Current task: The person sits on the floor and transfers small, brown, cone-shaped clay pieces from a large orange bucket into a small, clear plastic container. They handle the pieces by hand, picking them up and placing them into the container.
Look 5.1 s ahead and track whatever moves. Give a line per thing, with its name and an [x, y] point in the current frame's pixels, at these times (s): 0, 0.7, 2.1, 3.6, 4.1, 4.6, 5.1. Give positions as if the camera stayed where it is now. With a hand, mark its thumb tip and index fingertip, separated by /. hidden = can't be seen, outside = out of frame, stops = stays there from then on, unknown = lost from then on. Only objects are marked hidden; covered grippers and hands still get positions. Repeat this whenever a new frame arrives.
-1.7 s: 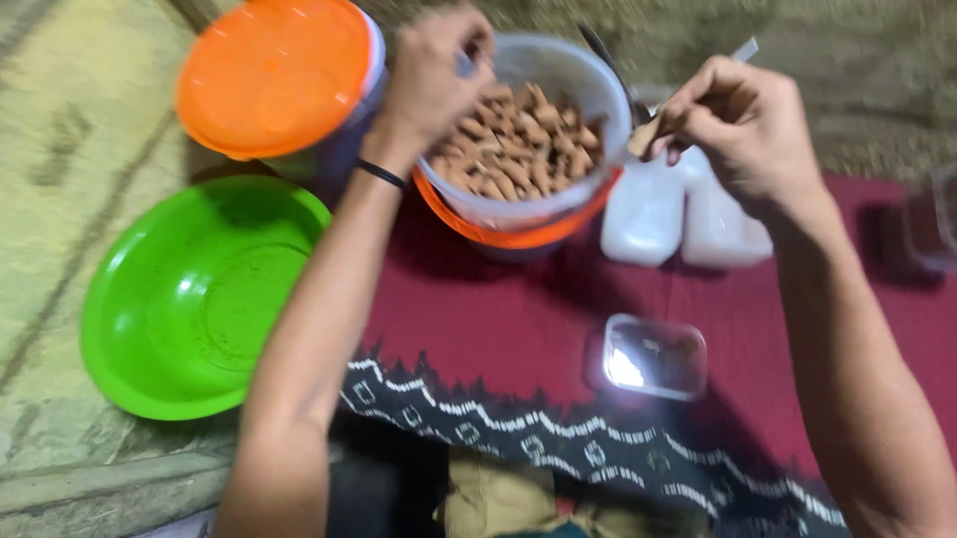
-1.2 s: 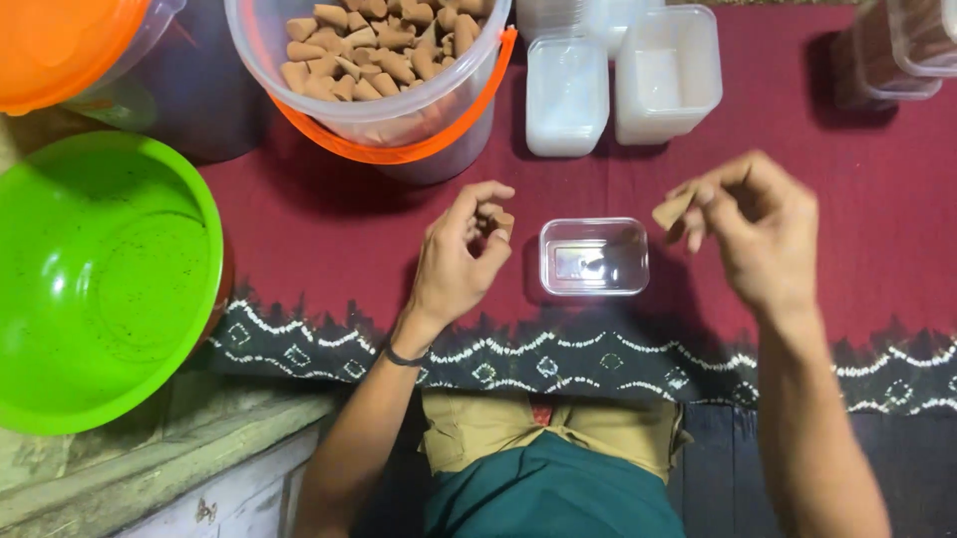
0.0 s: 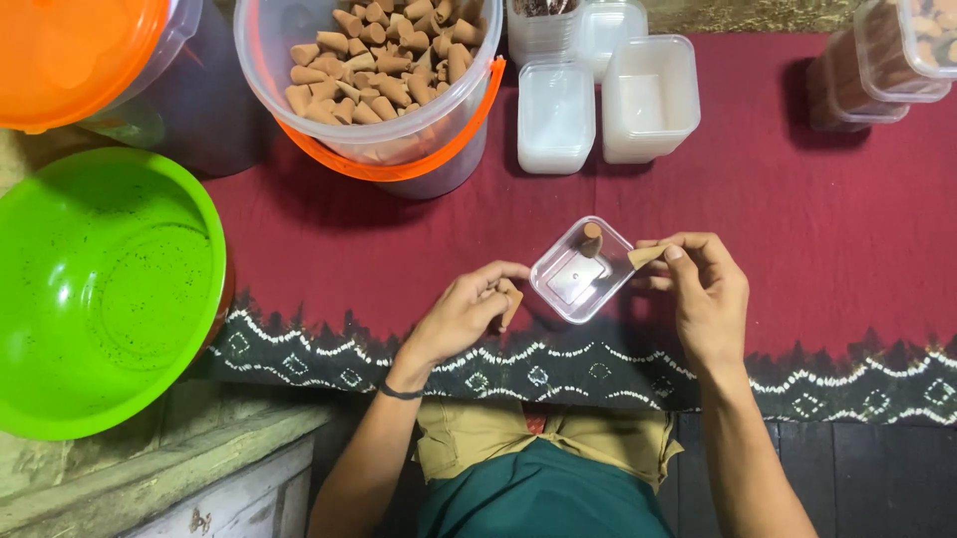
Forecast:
brown clay cone: [646, 256] [602, 224] [623, 229] [641, 217] [641, 219] [631, 217] [622, 219]
brown clay cone: [508, 303] [527, 335] [547, 232] [580, 231] [572, 211] [545, 202] [549, 204]
left hand: [503, 302]/[533, 276] [525, 339]/[548, 307] [534, 243]/[539, 216] [567, 227]/[575, 215] [562, 214]/[565, 198] [540, 206]/[562, 180] [549, 219]/[558, 195]
right hand: [675, 247]/[666, 246] [624, 206]/[615, 205] [646, 209]/[636, 208] [650, 189]/[646, 195] [650, 192]/[647, 197] [641, 196]/[635, 194] [630, 199]/[624, 195]

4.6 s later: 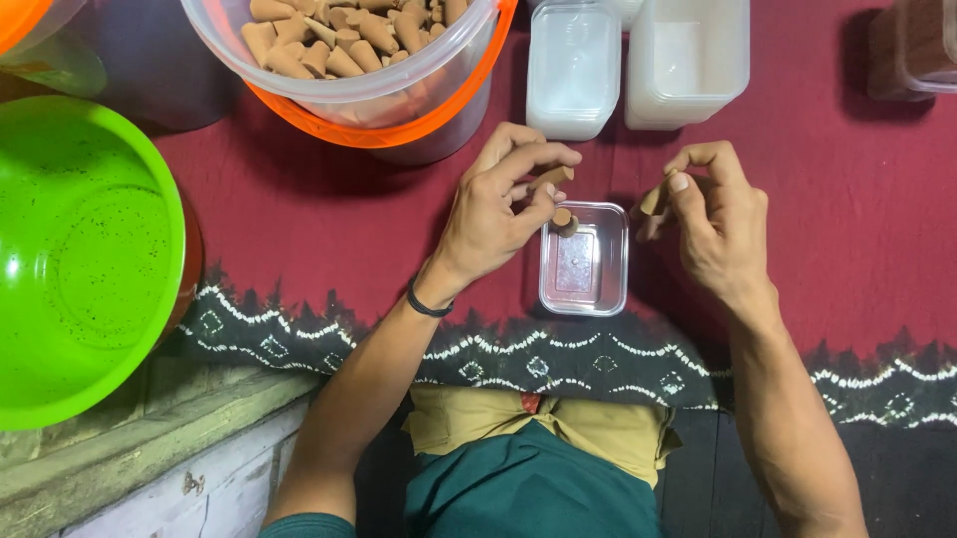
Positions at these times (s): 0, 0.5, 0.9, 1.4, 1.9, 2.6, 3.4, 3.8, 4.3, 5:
brown clay cone: [655, 197] [643, 199] [642, 200] [639, 205] [598, 229] [584, 226] [647, 205] [612, 218] [606, 222] [600, 228]
brown clay cone: [555, 178] [559, 180] [559, 181] [553, 177] [554, 177] [555, 179] [557, 177] [582, 209] [581, 225] [579, 242]
left hand: [549, 182]/[577, 152] [559, 197]/[572, 170] [558, 200]/[572, 170] [551, 191]/[562, 161] [551, 191]/[565, 165] [554, 197]/[568, 169] [550, 188]/[563, 173] [588, 217]/[587, 199] [582, 227]/[586, 222] [588, 270]/[591, 204]
right hand: [669, 173]/[662, 170] [655, 176]/[648, 170] [657, 176]/[648, 170] [656, 191]/[651, 180] [605, 224]/[608, 221] [596, 222]/[594, 214] [674, 181]/[671, 181] [624, 203]/[627, 208] [615, 217]/[620, 214] [609, 226]/[613, 218]

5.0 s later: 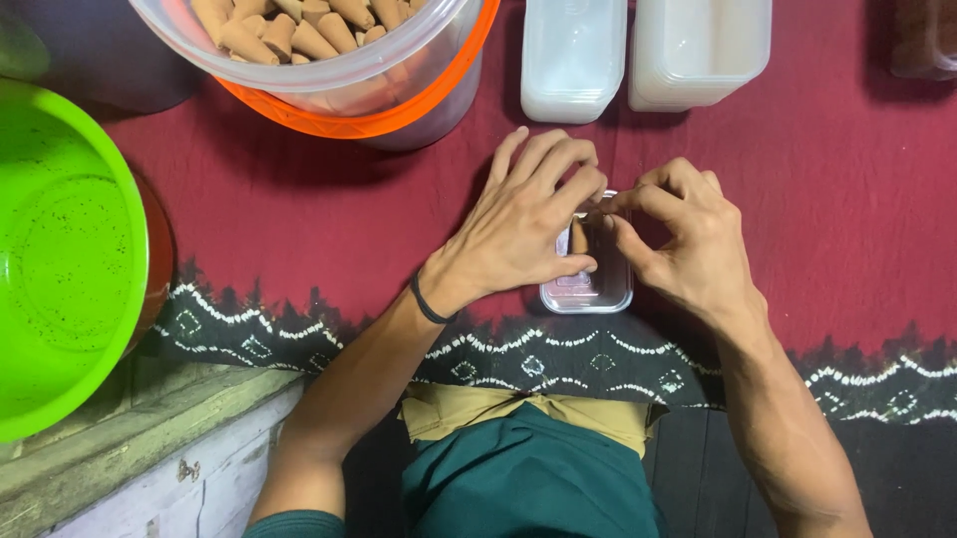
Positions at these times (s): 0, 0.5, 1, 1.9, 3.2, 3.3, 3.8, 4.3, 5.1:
brown clay cone: [579, 236] [579, 233] [581, 216] [585, 210] stops
left hand: [587, 264]/[592, 195] [576, 243]/[601, 175] [584, 221]/[596, 184] [584, 214]/[580, 207] [562, 208]/[574, 179] [539, 200]/[553, 166] [539, 198]/[557, 183] [548, 193]/[570, 181] [550, 190]/[559, 181]
right hand: [611, 217]/[615, 210] [610, 218]/[612, 211] [610, 217]/[614, 210] [608, 213]/[609, 206] [631, 196]/[629, 178] [636, 193]/[637, 170] [632, 201]/[628, 188] stops

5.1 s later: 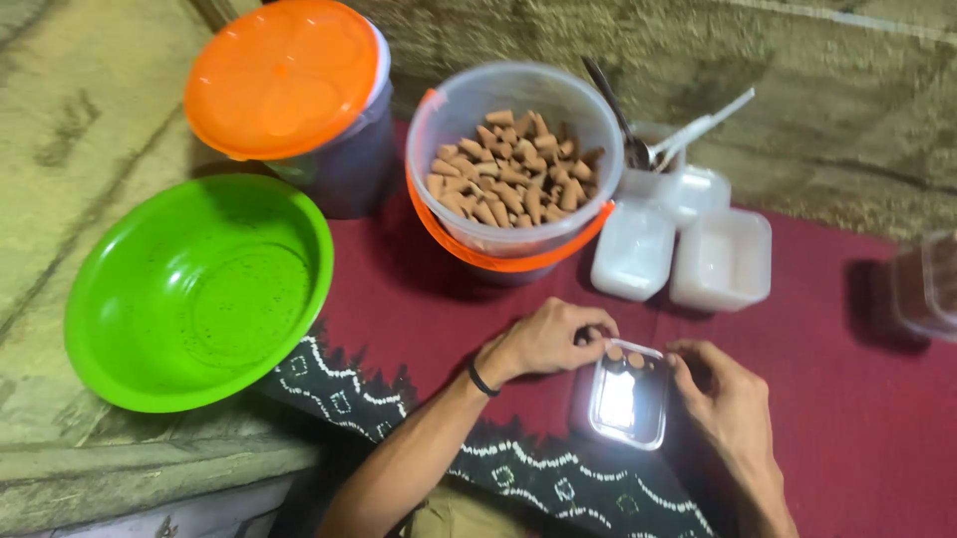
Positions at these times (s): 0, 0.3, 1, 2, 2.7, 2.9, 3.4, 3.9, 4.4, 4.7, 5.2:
brown clay cone: hidden hidden hidden hidden [496, 97] [500, 90] [503, 96] [501, 103] [501, 185] [578, 348] [641, 363]
brown clay cone: hidden hidden hidden hidden [528, 119] [540, 100] [539, 91] [541, 97] [574, 146] [656, 325] [670, 370]
left hand: [610, 340]/[616, 337] [606, 317]/[604, 308] [483, 188]/[479, 173] [493, 121]/[492, 129] [479, 89]/[487, 80] [483, 82]/[493, 68] [500, 120]/[508, 66] [501, 123]/[509, 77] [508, 203]/[500, 160] [580, 366]/[589, 333] [641, 370]/[656, 355]
right hand: [672, 362]/[669, 353] [687, 355]/[679, 344] [524, 166]/[521, 154] [493, 218]/[488, 209] [532, 111]/[546, 109] [543, 83]/[560, 88] [549, 83]/[556, 72] [552, 87]/[551, 72] [585, 148]/[594, 125] [646, 339]/[660, 316] [665, 381]/[667, 355]

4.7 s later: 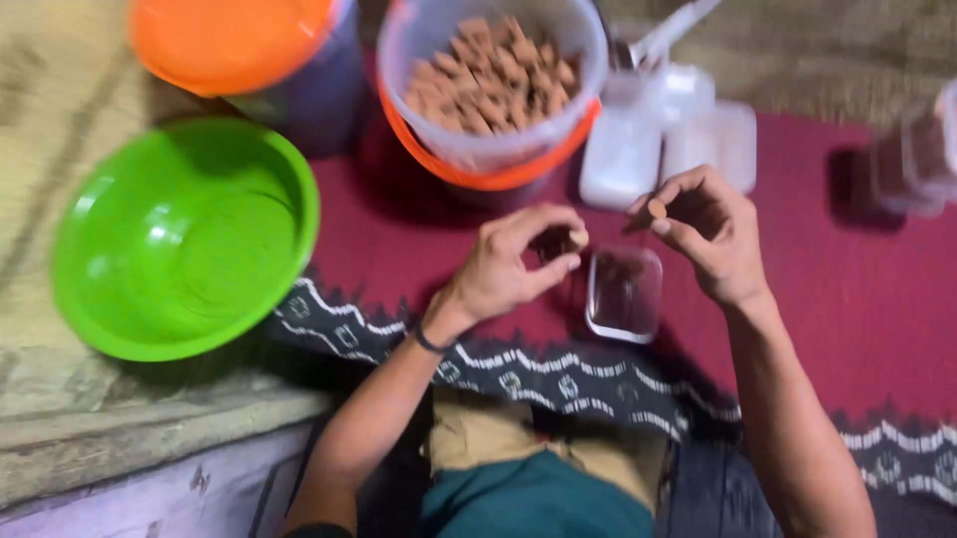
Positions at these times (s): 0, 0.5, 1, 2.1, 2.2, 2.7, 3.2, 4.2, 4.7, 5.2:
brown clay cone: [576, 239] [636, 251] [611, 248] [616, 256] [616, 256] [621, 266] stops
brown clay cone: [649, 212] [664, 258] [664, 262] [661, 267] [660, 267] [650, 271] [645, 277] [654, 273] [651, 279] [647, 282]
left hand: [579, 257]/[586, 221] [637, 258]/[650, 241] [618, 254]/[620, 238] [589, 245]/[627, 242] [592, 246]/[627, 242] [616, 262]/[621, 252] [622, 267]/[625, 259] [621, 265]/[624, 259] [618, 265]/[623, 261] [615, 260]/[622, 257]
right hand: [641, 226]/[653, 203] [659, 268]/[660, 244] [658, 269]/[666, 251] [659, 267]/[664, 260] [664, 265]/[664, 260] [663, 271]/[661, 264] [653, 282]/[663, 274] [645, 281]/[655, 265] [642, 287]/[662, 274] [639, 292]/[664, 277]

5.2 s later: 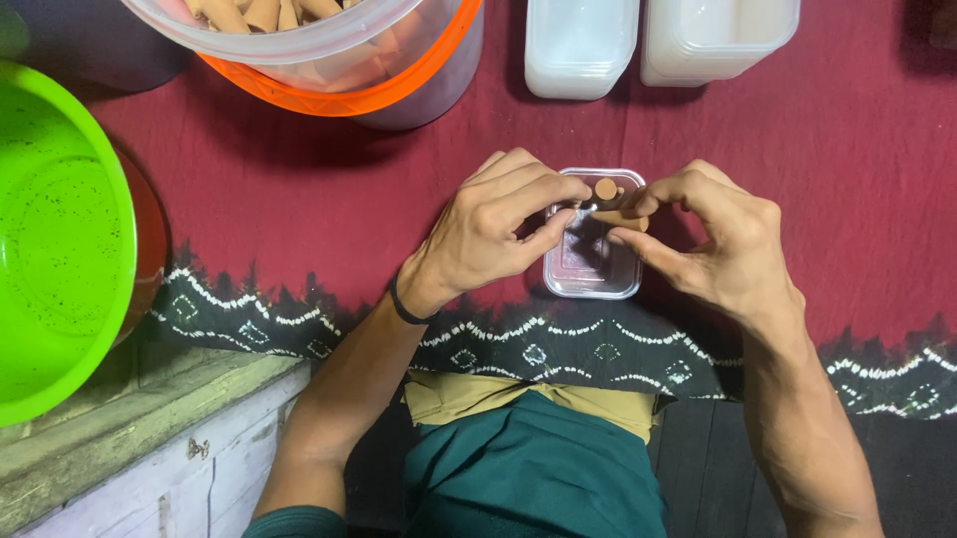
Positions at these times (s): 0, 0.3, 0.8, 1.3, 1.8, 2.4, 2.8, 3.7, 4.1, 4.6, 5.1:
brown clay cone: [622, 220] [619, 219] [606, 224] [593, 217] [587, 213] [585, 212] [587, 213] [585, 211] [583, 203] stops
left hand: [572, 200]/[580, 198] [574, 205]/[578, 204] [568, 206]/[572, 208] [566, 200]/[570, 205] [566, 201]/[566, 206] [563, 206]/[562, 210] [565, 206]/[567, 207] [566, 210]/[567, 204] [560, 207]/[563, 206] [549, 210]/[563, 212] [545, 211]/[561, 212]
right hand: [612, 234]/[645, 212] [606, 233]/[621, 205] [596, 235]/[606, 210] [590, 228]/[599, 200] [587, 227]/[601, 197] [595, 228]/[595, 207] [593, 227]/[597, 204] [590, 227]/[594, 202] [590, 226]/[590, 208] [607, 226]/[599, 207] [615, 227]/[604, 208]

